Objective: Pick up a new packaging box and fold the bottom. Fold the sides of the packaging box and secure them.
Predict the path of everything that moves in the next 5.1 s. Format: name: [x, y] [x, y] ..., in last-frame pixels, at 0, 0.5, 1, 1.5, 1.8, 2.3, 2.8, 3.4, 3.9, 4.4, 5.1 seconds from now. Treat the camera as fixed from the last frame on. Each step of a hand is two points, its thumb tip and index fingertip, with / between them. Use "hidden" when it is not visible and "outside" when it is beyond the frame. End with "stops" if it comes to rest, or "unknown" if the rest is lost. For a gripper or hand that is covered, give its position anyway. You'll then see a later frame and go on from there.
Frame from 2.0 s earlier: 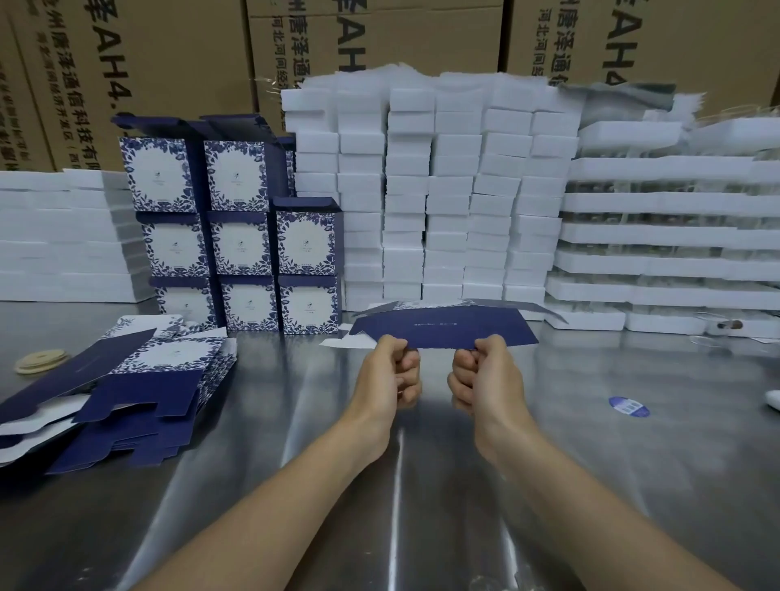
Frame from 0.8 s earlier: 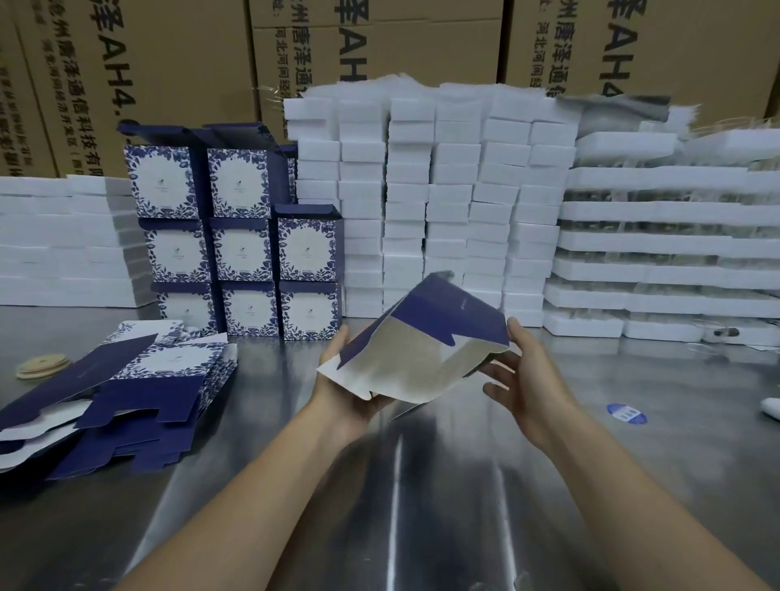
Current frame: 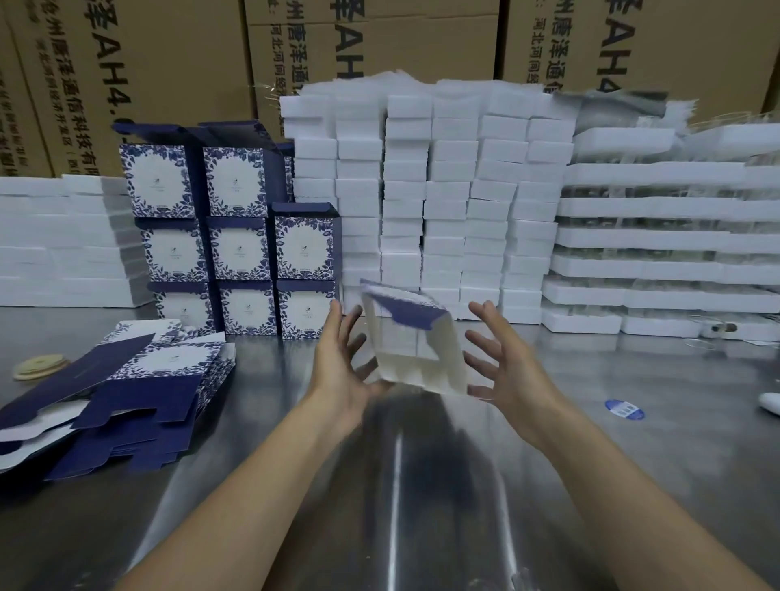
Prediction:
navy floral packaging box: [412, 339] [421, 330] [430, 326] [424, 330] [421, 332] [442, 332] [401, 333] [423, 316] [461, 310] [442, 299] [423, 294]
left hand: [345, 300]/[378, 307] [381, 300]/[382, 299] [317, 299]/[338, 301] [357, 294]/[380, 301] [340, 323]/[346, 297] [390, 374]/[394, 303] [376, 339]/[348, 283] [391, 336]/[368, 279] [435, 340]/[370, 285] [408, 353]/[410, 372] [416, 354]/[412, 380]
right hand: [486, 301]/[465, 299] [476, 321]/[488, 304] [497, 321]/[497, 314] [500, 299]/[482, 301] [495, 311]/[506, 302] [522, 317]/[521, 303] [480, 345]/[470, 344] [439, 340]/[433, 382] [454, 341]/[441, 369] [445, 354]/[444, 372] [448, 361]/[448, 377]

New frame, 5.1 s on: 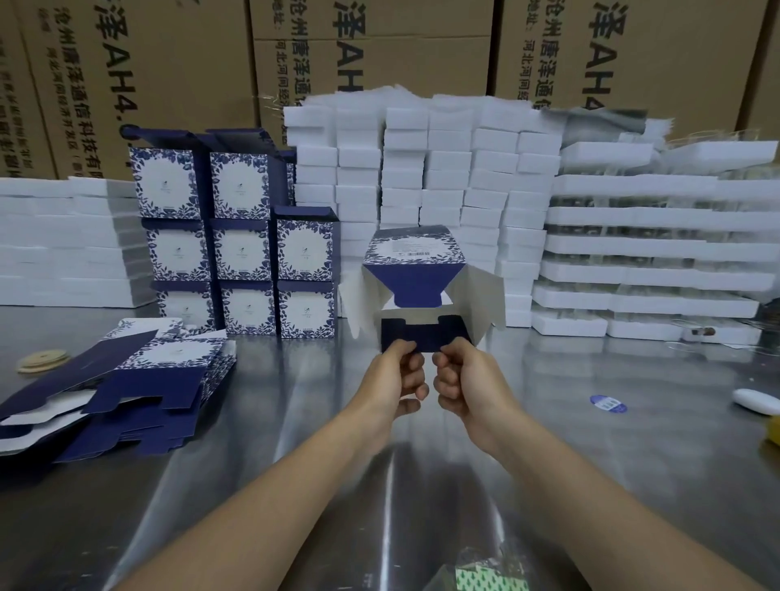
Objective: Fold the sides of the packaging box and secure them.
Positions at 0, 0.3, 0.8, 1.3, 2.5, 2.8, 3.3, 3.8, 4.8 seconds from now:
navy floral packaging box: [419, 290] [432, 295] [422, 304] [418, 293] [410, 313] [424, 307] [435, 281] [451, 274] [458, 275]
left hand: [412, 347]/[408, 370] [411, 350]/[403, 367] [395, 350]/[394, 367] [394, 343]/[391, 365] [391, 351]/[384, 383] [402, 346]/[385, 368] [419, 334]/[395, 360] [410, 345]/[412, 359] [415, 341]/[416, 356]
right hand: [442, 354]/[442, 367] [449, 352]/[446, 367] [450, 356]/[461, 364] [456, 354]/[455, 363] [469, 310]/[453, 334] [462, 326]/[482, 359] [461, 326]/[455, 363] [440, 334]/[438, 362] [445, 339]/[437, 358]

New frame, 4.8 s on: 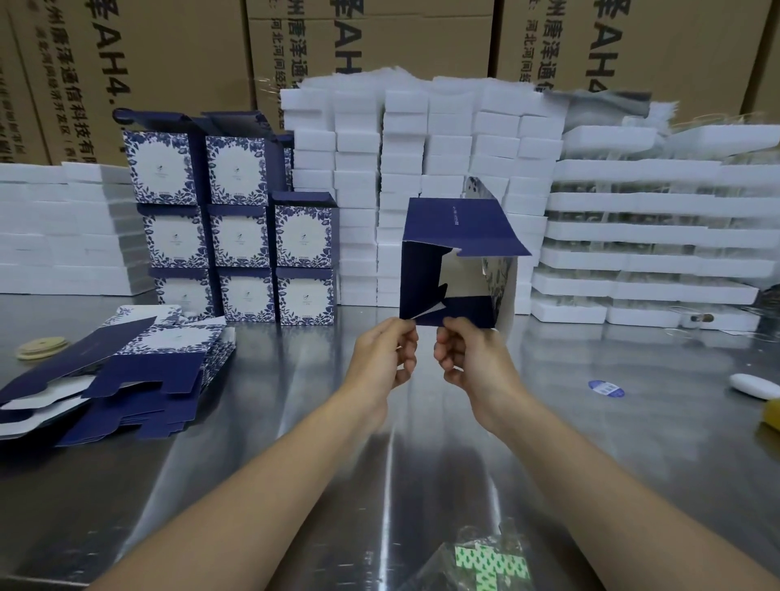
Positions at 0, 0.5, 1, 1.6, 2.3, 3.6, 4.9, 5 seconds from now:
navy floral packaging box: [458, 260] [452, 262] [436, 272] [437, 281] [424, 307] [374, 288] [412, 272] [411, 268]
left hand: [415, 326]/[416, 340] [417, 331]/[422, 347] [422, 328]/[426, 352] [405, 330]/[399, 345] [354, 291]/[362, 271] [355, 321]/[354, 319] [420, 322]/[420, 343] [418, 324]/[419, 344]
right hand: [445, 324]/[437, 343] [436, 326]/[429, 350] [429, 327]/[425, 352] [444, 327]/[450, 346] [483, 332]/[486, 352] [431, 319]/[450, 346] [428, 322]/[425, 344] [428, 326]/[423, 347]

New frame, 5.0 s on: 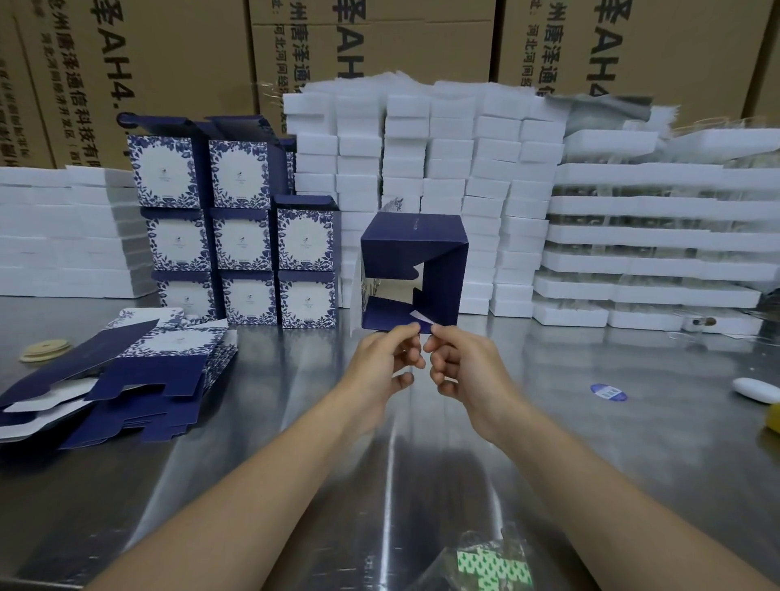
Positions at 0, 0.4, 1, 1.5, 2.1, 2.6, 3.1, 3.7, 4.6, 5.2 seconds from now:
navy floral packaging box: [413, 272] [408, 272] [413, 274] [430, 268] [439, 264] [445, 270] [448, 278] [437, 330] [416, 319] [424, 307]
left hand: [420, 327]/[421, 348] [425, 327]/[422, 350] [389, 321]/[382, 340] [400, 313]/[396, 338] [412, 321]/[410, 344] [430, 325]/[431, 353] [418, 323]/[418, 350] [423, 365]/[410, 309] [408, 338]/[375, 324] [412, 346]/[413, 356]
right hand: [430, 330]/[425, 350] [443, 334]/[438, 350] [443, 330]/[440, 346] [445, 328]/[443, 344] [437, 331]/[435, 348] [428, 330]/[427, 352] [453, 311]/[466, 298] [471, 312]/[493, 296] [425, 344]/[445, 334] [443, 346]/[460, 333]

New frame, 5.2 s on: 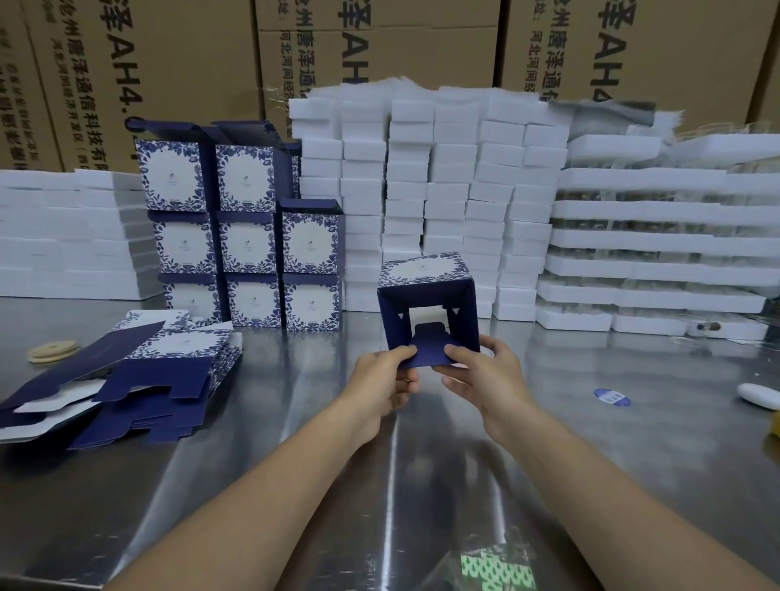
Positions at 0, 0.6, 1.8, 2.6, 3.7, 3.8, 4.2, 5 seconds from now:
navy floral packaging box: [428, 311] [435, 295] [431, 297] [440, 295] [424, 291] [425, 291] [428, 290] [416, 307]
left hand: [416, 349]/[417, 360] [412, 339]/[412, 348] [417, 347]/[413, 359] [404, 342]/[396, 354] [408, 341]/[403, 354] [406, 340]/[401, 353] [418, 342]/[412, 357] [411, 325]/[379, 302]
right hand: [446, 349]/[463, 337] [431, 353]/[423, 365] [436, 348]/[436, 360] [443, 348]/[443, 359] [449, 345]/[447, 357] [448, 345]/[446, 357] [449, 346]/[447, 358] [434, 352]/[440, 368]

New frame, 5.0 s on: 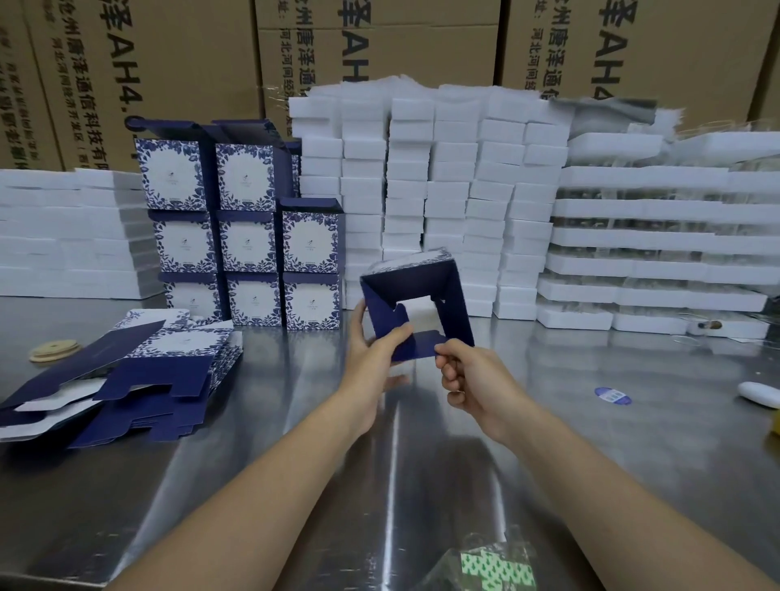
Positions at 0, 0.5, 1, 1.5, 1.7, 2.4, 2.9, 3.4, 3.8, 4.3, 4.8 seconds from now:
navy floral packaging box: [417, 306] [431, 318] [429, 354] [422, 355] [426, 351] [424, 356] [425, 354] [424, 355] [425, 356] [426, 350] [428, 327]
left hand: [411, 323]/[380, 301] [395, 324]/[389, 293] [416, 323]/[395, 322] [422, 331]/[393, 316] [415, 359]/[385, 305] [391, 339]/[379, 293] [415, 366]/[378, 307] [412, 364]/[386, 326] [410, 366]/[393, 331] [418, 373]/[385, 310] [379, 294]/[386, 289]
right hand: [435, 351]/[440, 366] [457, 332]/[462, 322] [445, 329]/[461, 331] [439, 333]/[455, 317] [426, 352]/[454, 314] [462, 344]/[469, 309] [435, 368]/[445, 326] [434, 370]/[454, 337] [433, 372]/[452, 344] [426, 362]/[432, 342] [456, 337]/[451, 311]

